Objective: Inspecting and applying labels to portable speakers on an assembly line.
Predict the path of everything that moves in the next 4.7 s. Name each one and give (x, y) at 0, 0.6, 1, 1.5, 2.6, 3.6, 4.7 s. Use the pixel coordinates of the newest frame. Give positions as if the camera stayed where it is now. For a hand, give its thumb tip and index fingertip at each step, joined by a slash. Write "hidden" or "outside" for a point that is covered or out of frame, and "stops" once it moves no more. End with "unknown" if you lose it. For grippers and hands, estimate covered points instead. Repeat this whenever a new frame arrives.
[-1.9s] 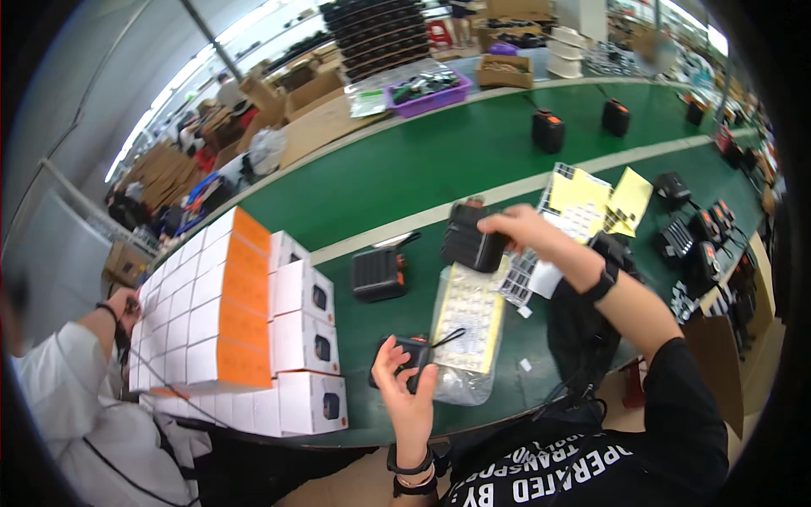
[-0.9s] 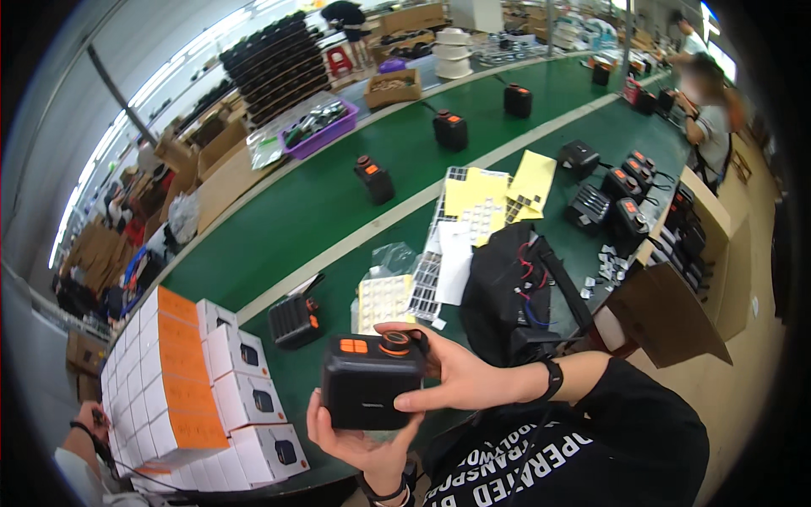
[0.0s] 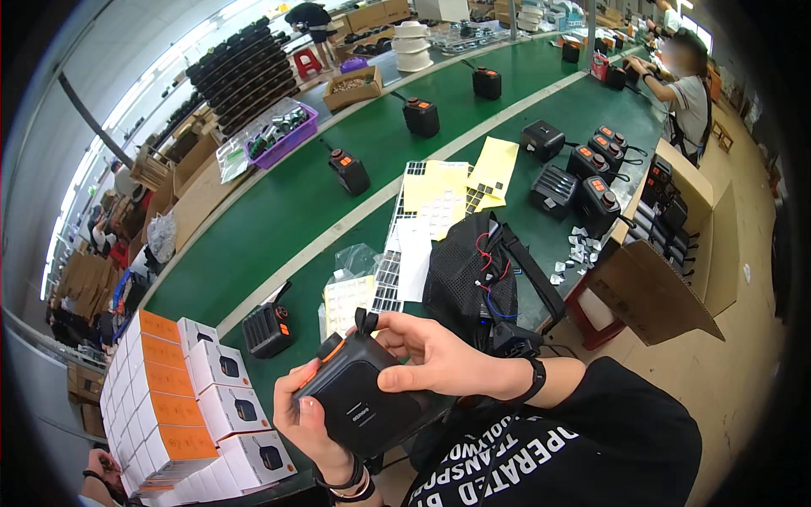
black portable speaker with orange buttons: (361, 395) (316, 364) (318, 359) (323, 361) (350, 404) (356, 402) (345, 396)
small white sticker label: hidden (323, 399) (326, 387) (329, 379) (370, 428) hidden hidden
left hand: (295, 396)/(305, 365) (296, 369)/(331, 341) (300, 368)/(330, 343) (308, 369)/(331, 342) (403, 414)/(308, 380) (412, 423)/(321, 386) (391, 406)/(316, 403)
right hand: (373, 381)/(355, 335) (362, 397)/(347, 311) (359, 387)/(345, 314) (355, 402)/(354, 304) (386, 418)/(375, 410) (393, 420)/(373, 413) (411, 431)/(385, 423)

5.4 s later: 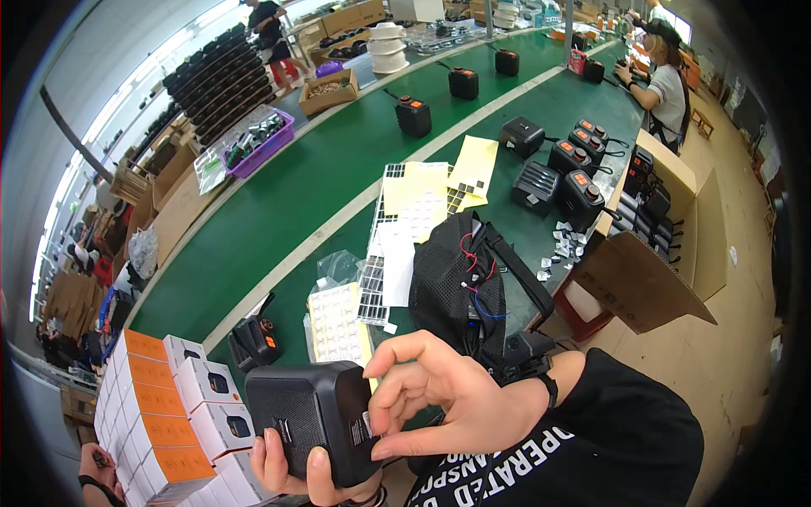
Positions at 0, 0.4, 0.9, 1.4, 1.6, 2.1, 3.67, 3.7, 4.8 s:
black portable speaker with orange buttons: (310, 421) (315, 420) (323, 418) (337, 416) (324, 422) (319, 428) (374, 421) (376, 422) (348, 411)
small white sticker label: (369, 423) (375, 421) (377, 417) (376, 444) (379, 440) stops
left hand: (374, 432)/(308, 454) (364, 414)/(318, 449) (372, 405)/(314, 446) (373, 416)/(288, 435) (351, 415)/(300, 451) (352, 416)/(310, 460) (413, 454)/(344, 380) (418, 457)/(351, 379) (391, 419)/(305, 412)
right hand: (383, 453)/(371, 372) (387, 435)/(374, 334) (384, 433)/(380, 367) (384, 430)/(364, 416) (391, 433)/(413, 435) (393, 435)/(453, 444) (392, 426)/(368, 427) (395, 431)/(369, 432) (399, 432)/(389, 405)

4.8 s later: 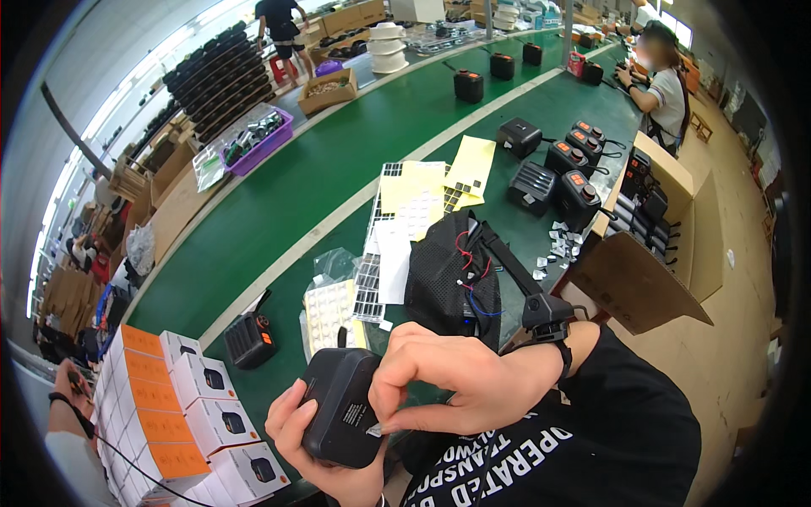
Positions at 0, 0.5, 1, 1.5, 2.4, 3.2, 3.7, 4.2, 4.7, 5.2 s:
black portable speaker with orange buttons: (342, 406) (347, 405) (355, 407) (354, 405) (380, 401) (312, 389) (300, 367) (306, 362) (307, 367) (351, 336)
small white sticker label: (375, 430) (386, 434) (397, 437) (438, 432) (550, 293) hidden hidden hidden hidden hidden
left hand: (386, 414)/(299, 405) (395, 419)/(303, 402) (399, 420)/(323, 406) (394, 419)/(304, 394) (419, 425)/(335, 383) (319, 409)/(279, 391) (298, 377)/(273, 359) (317, 380)/(277, 364) (322, 377)/(284, 366) (389, 358)/(292, 321)
right hand: (393, 426)/(383, 398) (392, 428)/(396, 428) (418, 427)/(431, 420) (464, 425)/(475, 396) (560, 288)/(564, 282) (449, 197)/(443, 187) (423, 209)/(423, 185) (427, 205)/(427, 199) (429, 203)/(424, 199) (446, 227)/(430, 210)

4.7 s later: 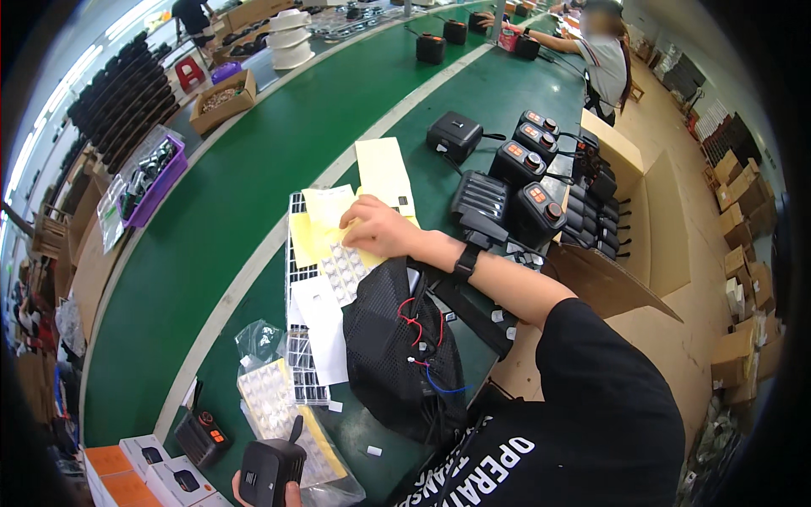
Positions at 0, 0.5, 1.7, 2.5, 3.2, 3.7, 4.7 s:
black portable speaker with orange buttons: (271, 473) (308, 481) (336, 495) (340, 495) (347, 492) (336, 472) (239, 190)
small white sticker label: hidden (370, 368) outside outside outside (379, 477) hidden
left hand: (290, 481)/(248, 476) (358, 493)/(240, 469) (391, 489)/(272, 462) (397, 488)/(281, 463) (399, 496)/(267, 472) (379, 471)/(330, 472) (192, 423)/(148, 429)
right hand: (351, 241)/(344, 240) (390, 369)/(364, 359) (370, 501)/(290, 453) (369, 498)/(275, 451) outside/(361, 404) (300, 358)/(302, 386) (245, 159)/(255, 131)

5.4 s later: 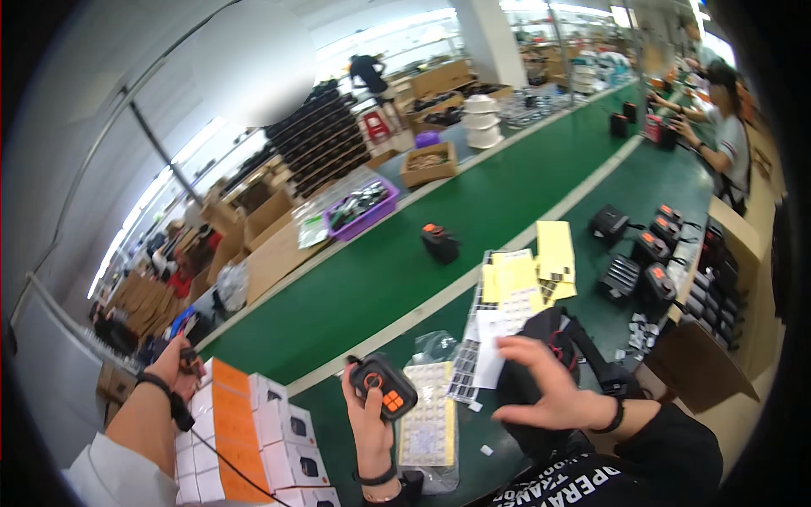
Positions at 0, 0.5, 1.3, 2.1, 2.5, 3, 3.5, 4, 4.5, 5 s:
black portable speaker with orange buttons: (383, 387) (467, 415) (462, 411) (455, 384) (453, 424) (440, 423) (439, 417) (442, 416) (455, 413) (455, 413)
left hand: (372, 388)/(354, 362) (481, 450)/(426, 375) (433, 432)/(430, 391) (407, 449)/(421, 387) (388, 448)/(416, 398) (398, 460)/(400, 409) (442, 464)/(399, 411) (421, 457)/(407, 406) (415, 434)/(434, 393) (413, 430)/(443, 391)
right hand: (499, 415)/(502, 353) (498, 449)/(485, 374) (502, 449)/(483, 348) (469, 433)/(459, 405) (496, 464)/(485, 371) (498, 445)/(499, 392) (485, 432)/(486, 426) (481, 431)/(485, 424) (483, 427)/(484, 414) (481, 424)/(480, 413)

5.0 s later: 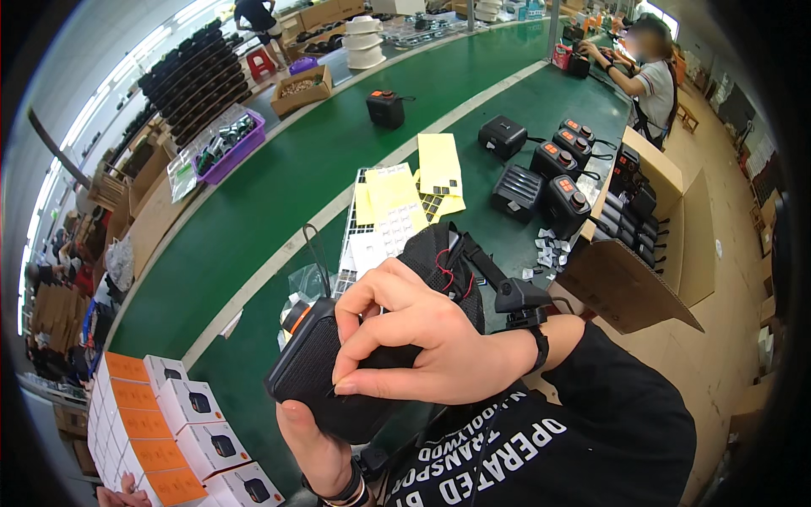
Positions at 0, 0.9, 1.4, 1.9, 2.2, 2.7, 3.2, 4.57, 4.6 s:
black portable speaker with orange buttons: (324, 371) (334, 369) (316, 355) (334, 352) (340, 339) (324, 389) (327, 395) (331, 373) (330, 373)
left hand: (270, 404)/(310, 343) (264, 376)/(297, 339) (286, 370)/(337, 339) (278, 354)/(337, 335) (319, 391)/(250, 332) (379, 428)/(258, 376) (400, 412)/(283, 394) (371, 383)/(329, 375) (371, 383)/(329, 374)
right hand: (351, 389)/(344, 375) (361, 281)/(326, 263) (352, 315)/(321, 307) (356, 357)/(337, 274) (368, 316)/(357, 274) (413, 287)/(419, 232) (369, 413)/(358, 411) (372, 376)/(389, 373) (371, 375)/(391, 372)

